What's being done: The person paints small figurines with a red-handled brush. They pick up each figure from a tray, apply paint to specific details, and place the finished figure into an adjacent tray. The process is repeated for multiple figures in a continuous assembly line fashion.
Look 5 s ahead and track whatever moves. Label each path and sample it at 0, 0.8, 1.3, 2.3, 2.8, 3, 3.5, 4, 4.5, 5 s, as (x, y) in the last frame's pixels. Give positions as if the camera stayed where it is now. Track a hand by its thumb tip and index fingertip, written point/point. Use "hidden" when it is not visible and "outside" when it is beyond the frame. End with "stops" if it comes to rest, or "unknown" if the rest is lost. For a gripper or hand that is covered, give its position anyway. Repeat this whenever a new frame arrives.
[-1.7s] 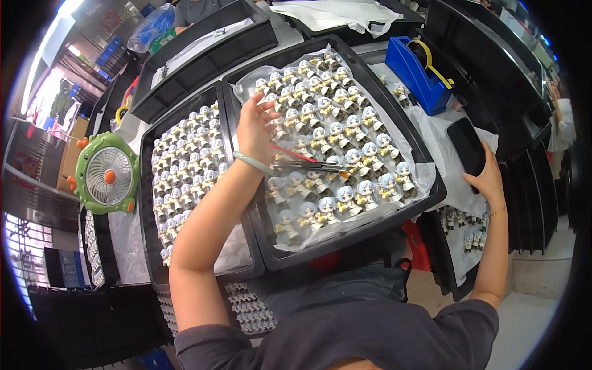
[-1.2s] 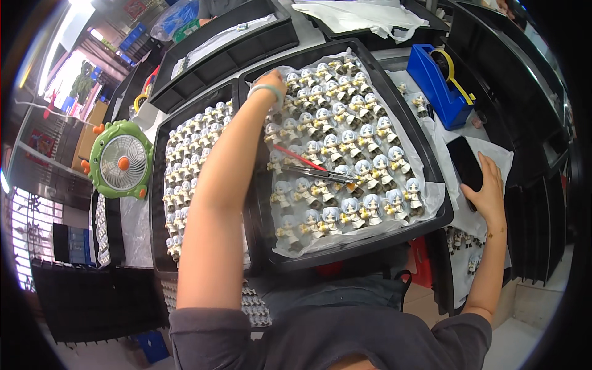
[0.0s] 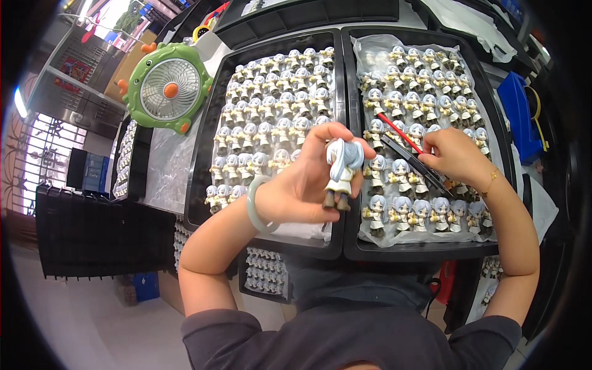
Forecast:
red-handled brush: (407, 140) (465, 102) (459, 102) (462, 96) (475, 100) (483, 88) (420, 103) (475, 95) (462, 101) (458, 105)
white-haired figurine: (342, 172) (352, 182) (350, 185) (248, 178) (253, 202) (258, 196) stops
white-haired figurine: (397, 56) (397, 56) (397, 56) (397, 56) (397, 56) (397, 56) (389, 76) (369, 121) (337, 164) (356, 179)
left hand: (333, 224)/(348, 123) (352, 219)/(353, 160) (353, 219)/(350, 163) (254, 196)/(249, 153) (245, 221)/(256, 185) (293, 150)/(296, 124) (397, 53)/(394, 51) (354, 158)/(364, 90) (332, 210)/(333, 125) (350, 206)/(357, 152)
right hand: (424, 159)/(434, 159) (460, 117)/(453, 108) (458, 114)/(451, 108) (459, 100)/(452, 95) (470, 105)/(461, 97) (469, 99)/(463, 96) (421, 145)/(420, 139) (456, 122)/(452, 119) (449, 121)/(443, 117) (450, 123)/(444, 118)

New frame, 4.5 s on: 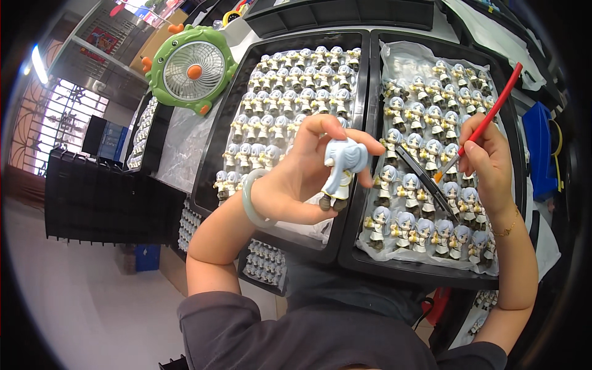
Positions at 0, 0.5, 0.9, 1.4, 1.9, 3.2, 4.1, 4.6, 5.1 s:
red-handled brush: (483, 126) (481, 129) (481, 129) (490, 122) (452, 132) (478, 126) (474, 132) (476, 128) (483, 125)
white-haired figurine: (341, 172) (361, 188) (363, 191) (289, 174) (282, 200) hidden hidden hidden hidden
white-haired figurine: (441, 71) (441, 71) (441, 71) (441, 71) hidden (360, 184) (364, 193) (355, 168) (313, 163)
left hand: (331, 216)/(343, 132) (353, 213)/(367, 161) (354, 211)/(371, 165) (282, 199)/(292, 149) (294, 181)/(305, 150) (341, 230)/(367, 134) (357, 219)/(365, 163) (354, 196)/(353, 138) (307, 190)/(312, 137)
right hand: (467, 144)/(462, 138) (468, 146)/(462, 140) (466, 146)/(461, 141) (481, 126)/(474, 125) (442, 168)/(439, 165) (465, 158)/(464, 156) (462, 156)/(459, 151) (463, 149)/(460, 146) (469, 144)/(464, 141)

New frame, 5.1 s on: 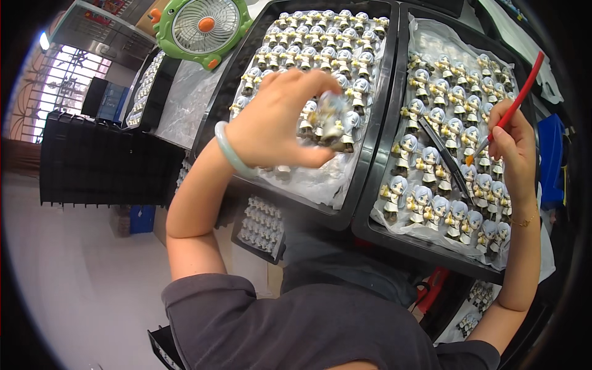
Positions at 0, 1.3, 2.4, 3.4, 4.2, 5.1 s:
red-handled brush: (510, 112) (475, 97) (512, 116) (516, 112) (506, 129) (313, 85)
white-haired figurine: (332, 118) hidden hidden hidden (280, 159) hidden
white-haired figurine: (484, 65) (472, 48) (399, 155) (338, 154) (327, 174) hidden
black tray of figurines: (310, 100) (310, 100) (310, 100) (310, 100) (310, 100) (229, 190)
left hand: (323, 148)/(334, 90) (473, 41)/(469, 36) (381, 181)/(412, 124) (326, 175)/(348, 125) (271, 214)/(280, 201) (186, 258)/(186, 245)
right hand: (495, 127)/(490, 123) (477, 153)/(476, 149) (496, 143)/(494, 138) (505, 125)/(498, 122) (501, 132)/(496, 127) (306, 100)/(302, 83)

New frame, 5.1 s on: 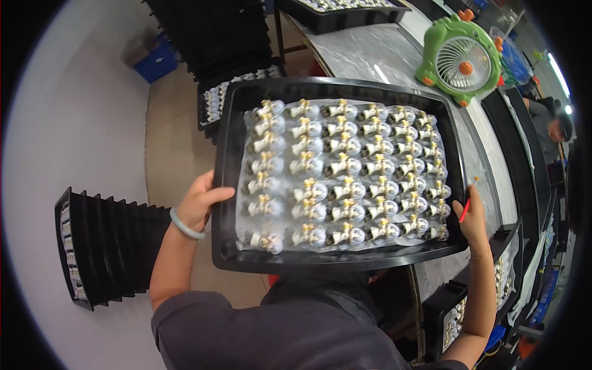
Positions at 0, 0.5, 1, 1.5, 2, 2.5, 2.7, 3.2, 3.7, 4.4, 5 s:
red-handled brush: (468, 203) (321, 150) (321, 133) (317, 103) (296, 94) (313, 78) (311, 89) (295, 91) (381, 72) (318, 90) (285, 102)
black tray of figurines: (340, 176) (247, 195) (255, 156) (264, 111) (255, 96) (253, 95) (252, 97) (224, 94) stops
black tray of figurines: (342, 7) (342, 7) (342, 7) (342, 7) (342, 7) (342, 7) (342, 7) (342, 7) (344, 23) (313, 71) (221, 121)
left hand: (234, 190)/(241, 173) (193, 263)/(188, 249) (198, 205)/(197, 199) (208, 127)/(198, 126) (238, 131)/(231, 127) (239, 122)/(234, 120) (238, 125)/(233, 121) (317, 28)/(312, 18) (332, 62)/(314, 61) (234, 140)/(236, 132) (156, 180)/(155, 183)
right hand: (455, 202)/(464, 191) (320, 157)/(319, 147) (318, 134)/(319, 128) (315, 107)/(317, 105) (293, 92)/(299, 91) (305, 78)/(313, 77) (306, 89)/(314, 87) (299, 89)/(301, 86) (365, 63)/(368, 63) (403, 65)/(401, 57) (282, 111)/(287, 103)

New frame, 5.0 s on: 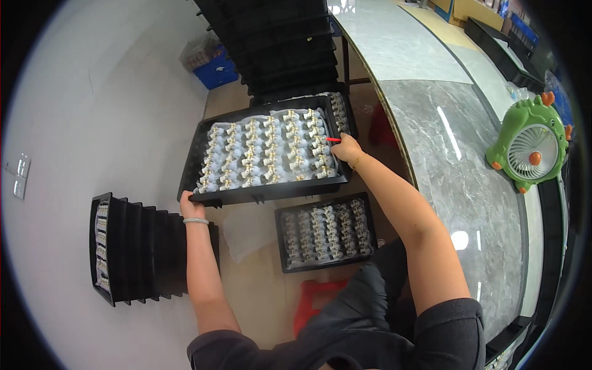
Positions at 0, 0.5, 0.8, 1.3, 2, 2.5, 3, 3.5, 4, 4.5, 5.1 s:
red-handled brush: (337, 141) (360, 127) (357, 101) (349, 116) (402, 289) hidden hidden hidden outside outside outside
black tray of figurines: (266, 151) (296, 128) (296, 111) (301, 118) (305, 99) stops
empty black tray with white liner: hidden hidden hidden hidden hidden hidden hidden hidden (496, 322) (488, 265) (499, 289)
left hand: (191, 192)/(189, 194) (245, 150)/(239, 152) (258, 138)/(238, 144) (258, 135)/(242, 144) (372, 233)/(375, 216) (378, 255)/(381, 243) (358, 271)/(363, 260) (400, 339)/(417, 345) (396, 326)/(409, 312) (415, 253)/(426, 248) (498, 304)/(503, 307)
right hand: (332, 150)/(338, 141) (355, 132)/(356, 128) (351, 105)/(357, 104) (347, 118)/(353, 111) (389, 302)/(402, 294) unknown

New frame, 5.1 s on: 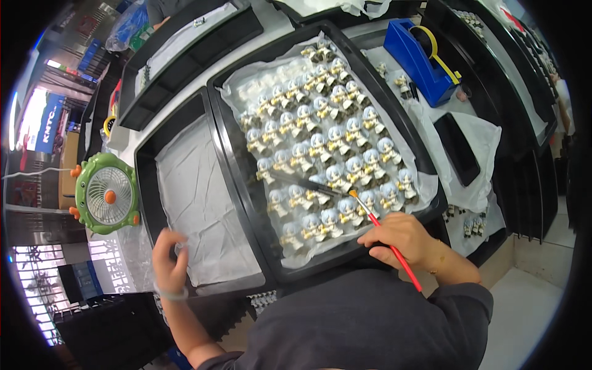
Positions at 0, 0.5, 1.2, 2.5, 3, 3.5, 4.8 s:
red-handled brush: (387, 240) (385, 240) (346, 253) (282, 204) (289, 176) (297, 172) (289, 219)
white-haired figurine: (311, 55) (310, 54) (231, 89) (257, 240) (248, 236) (223, 226) (156, 158)
left hand: (186, 250)/(185, 242) (315, 60)/(304, 51) (209, 88)/(230, 74) (267, 259)/(244, 218) (258, 254)/(232, 209) (201, 245)/(231, 191) (156, 170)/(133, 159)
right hand: (368, 252)/(372, 243) (366, 251)/(376, 244) (329, 264)/(339, 251) (264, 225)/(259, 206) (281, 162)/(272, 175) (285, 157)/(275, 169) (262, 221)/(262, 216)

